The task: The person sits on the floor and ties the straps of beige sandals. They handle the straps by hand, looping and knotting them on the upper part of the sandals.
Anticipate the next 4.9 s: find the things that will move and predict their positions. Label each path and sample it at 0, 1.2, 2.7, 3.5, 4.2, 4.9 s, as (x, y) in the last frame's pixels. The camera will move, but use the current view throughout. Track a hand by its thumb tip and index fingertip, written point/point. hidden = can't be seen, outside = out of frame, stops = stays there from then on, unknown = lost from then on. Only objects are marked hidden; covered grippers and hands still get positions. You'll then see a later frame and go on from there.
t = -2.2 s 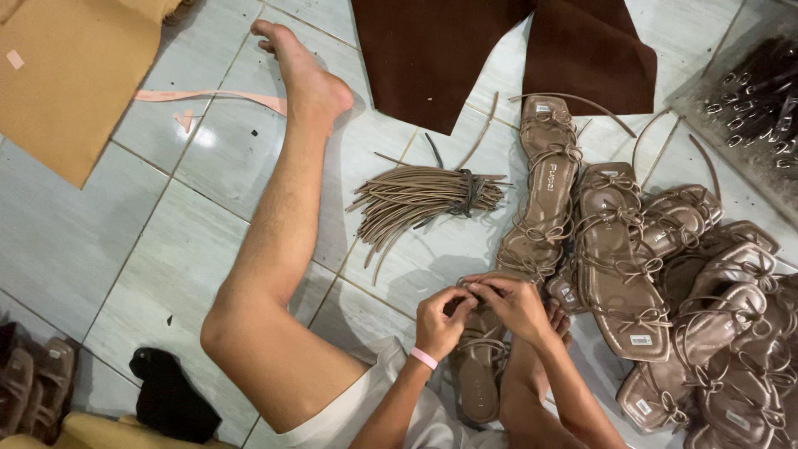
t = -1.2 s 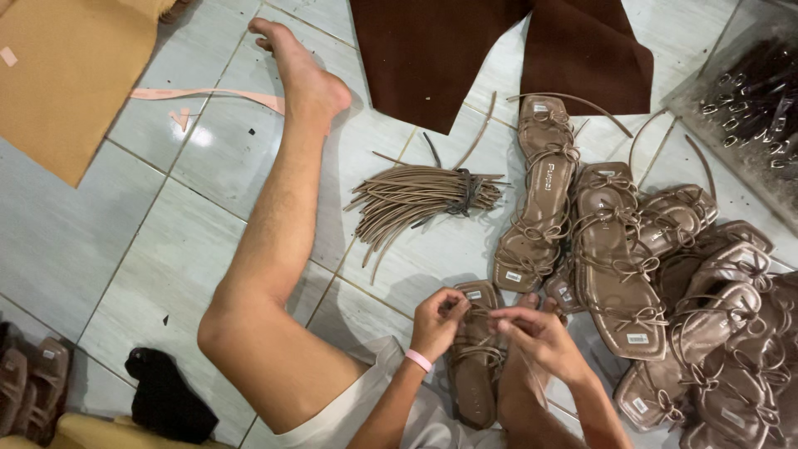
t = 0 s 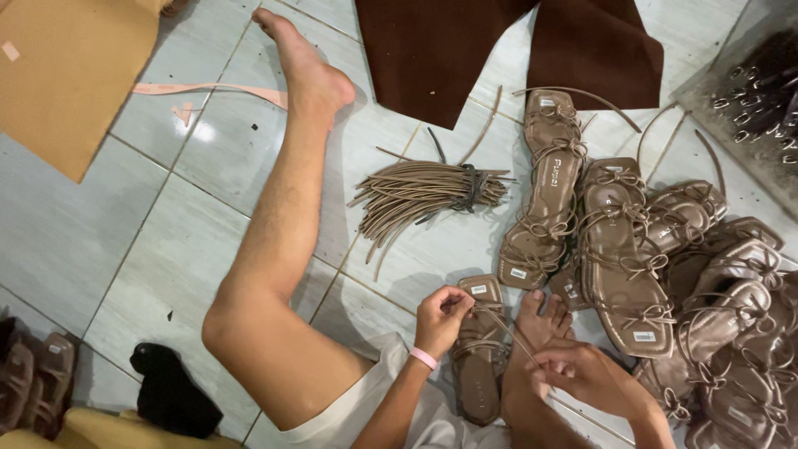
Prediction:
left hand: (471, 300)/(470, 300) (474, 303)/(472, 301) (478, 311)/(480, 309) (473, 300)/(475, 305) (494, 323)/(476, 294) (488, 316)/(492, 304)
right hand: (542, 377)/(529, 364) (479, 344)/(465, 331) (583, 366)/(573, 366) (505, 324)/(508, 316) (524, 327)/(521, 325) (528, 333)/(527, 327)

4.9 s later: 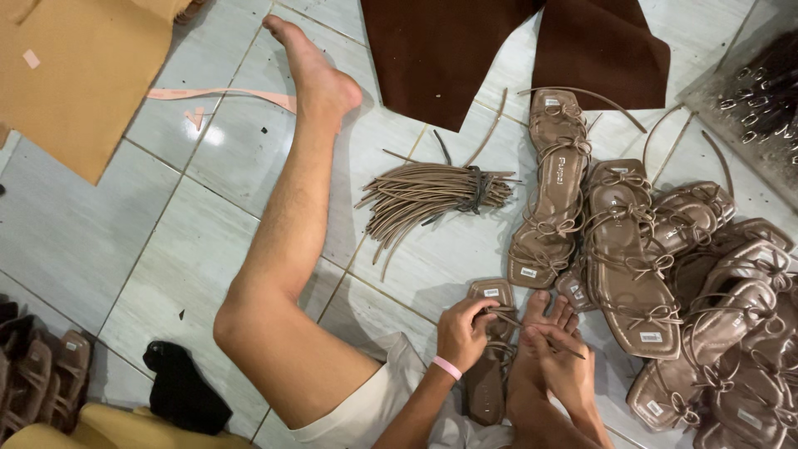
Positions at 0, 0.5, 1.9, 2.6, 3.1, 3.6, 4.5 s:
left hand: (491, 315)/(495, 303) (486, 307)/(484, 306) (491, 317)/(488, 289) (491, 315)/(488, 304) (483, 320)/(481, 305) (476, 315)/(474, 307) (473, 317)/(468, 304)
right hand: (531, 333)/(531, 327) (538, 330)/(540, 329) (538, 329)/(555, 315) (519, 322)/(509, 316) (518, 323)/(504, 319) (509, 328)/(502, 322) (522, 306)/(524, 292)

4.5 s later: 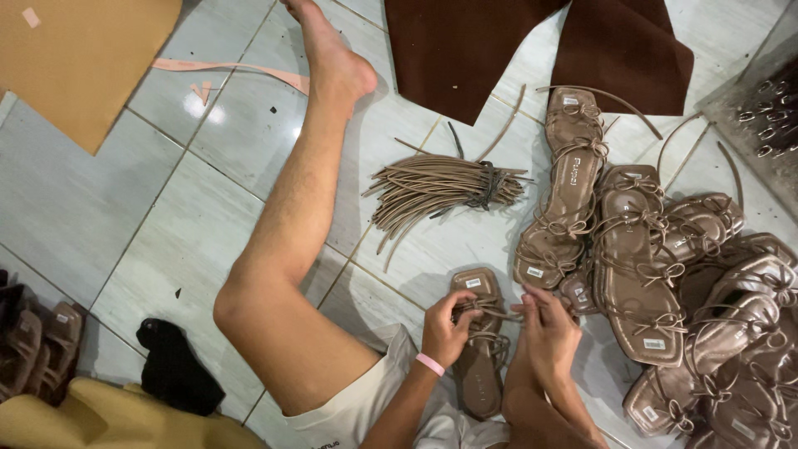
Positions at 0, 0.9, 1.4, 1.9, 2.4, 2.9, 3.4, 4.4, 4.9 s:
beige strappy sandal: (478, 342) (479, 341) (480, 344) (476, 337) (474, 337) (462, 326) (468, 288) (505, 256) (510, 252)
left hand: (477, 311)/(472, 297) (474, 308)/(472, 296) (482, 313)/(478, 298) (473, 308)/(463, 287) (470, 307)/(463, 294) (435, 303)/(444, 310) (425, 312)/(443, 300) (475, 302)/(489, 291) (481, 301)/(494, 284)
right hand: (526, 302)/(529, 289) (506, 320)/(502, 307) (505, 316)/(505, 303) (496, 301)/(499, 290) (500, 305)/(476, 293) (480, 311)/(471, 288) (481, 347)/(482, 313) (512, 312)/(507, 311) (534, 293)/(518, 292)

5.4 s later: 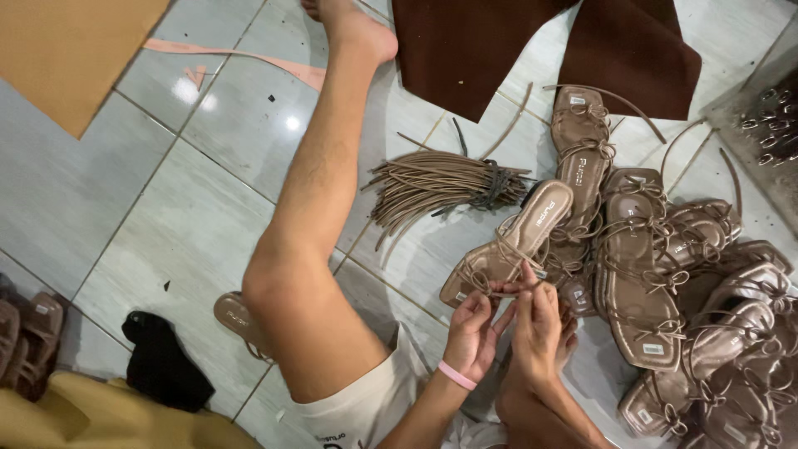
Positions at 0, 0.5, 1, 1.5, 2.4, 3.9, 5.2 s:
beige strappy sandal: (510, 248) (513, 250) (515, 254) (512, 254) (493, 264) (464, 340) (468, 342)
left hand: (487, 297)/(492, 297) (487, 302)/(491, 294) (487, 302)/(500, 294) (462, 292)/(490, 285) (456, 294)/(468, 287) (456, 319)/(465, 295) (466, 323)/(469, 300)
right hand: (523, 292)/(524, 264) (517, 309)/(518, 299) (514, 301)/(510, 294) (505, 300)/(508, 290) (504, 325)/(501, 300) (487, 308)/(478, 294) (483, 308)/(481, 298)

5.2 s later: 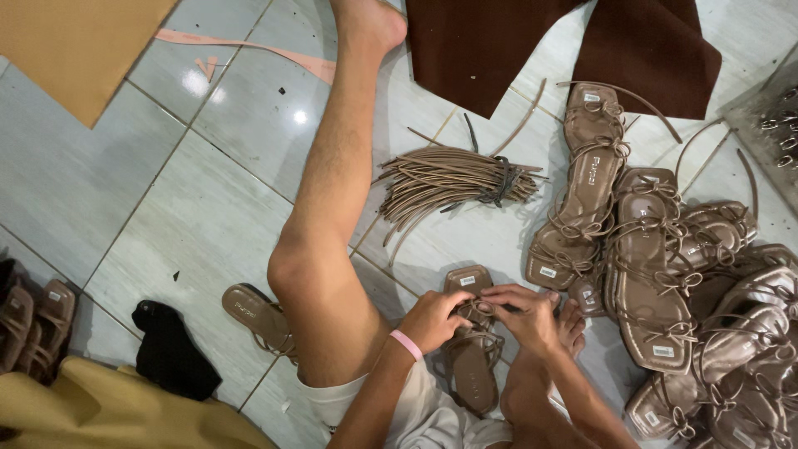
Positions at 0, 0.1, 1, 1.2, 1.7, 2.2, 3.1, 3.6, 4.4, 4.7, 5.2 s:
left hand: (469, 321)/(473, 299) (469, 321)/(473, 297) (480, 322)/(474, 312) (478, 322)/(470, 311) (466, 311)/(464, 306) (460, 302)/(459, 300) (462, 304)/(457, 301) (455, 298)/(450, 303) (466, 308)/(461, 295) (460, 306)/(458, 299) (451, 295)/(447, 292)
right hand: (486, 307)/(484, 296) (488, 307)/(486, 299) (494, 308)/(487, 299) (494, 308)/(487, 299) (487, 309)/(478, 294) (464, 317)/(464, 298) (463, 320)/(462, 294) (462, 317)/(465, 302) (484, 321)/(474, 306) (487, 319)/(478, 307) (491, 308)/(491, 286)

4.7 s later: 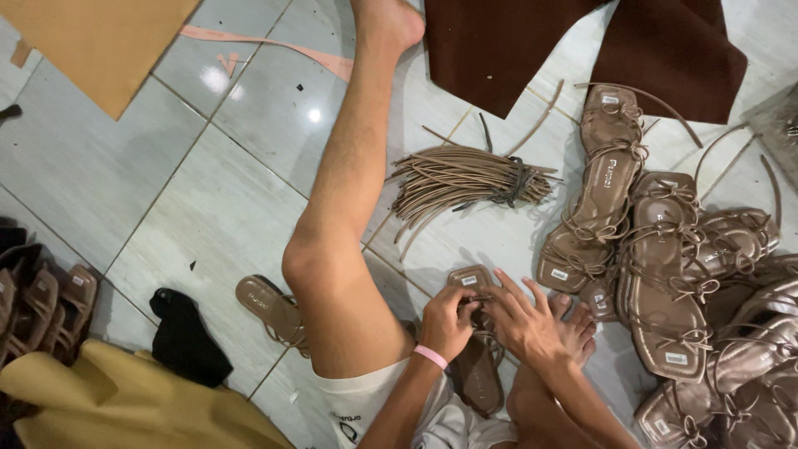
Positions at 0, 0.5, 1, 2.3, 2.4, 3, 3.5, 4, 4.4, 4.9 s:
left hand: (472, 302)/(471, 295) (464, 291)/(460, 288) (462, 292)/(459, 296) (469, 308)/(470, 303) (472, 310)/(471, 304) (478, 321)/(469, 301) (474, 322)/(465, 303) (454, 297)/(462, 287) (473, 307)/(467, 297) (475, 309)/(470, 301)
right hand: (500, 317)/(491, 305) (504, 305)/(505, 283) (471, 307)/(471, 291) (485, 309)/(474, 295) (484, 311)/(473, 298) (486, 306)/(478, 301) (484, 305)/(475, 299) (494, 299)/(481, 285) (482, 310)/(470, 301) (481, 302)/(476, 296)

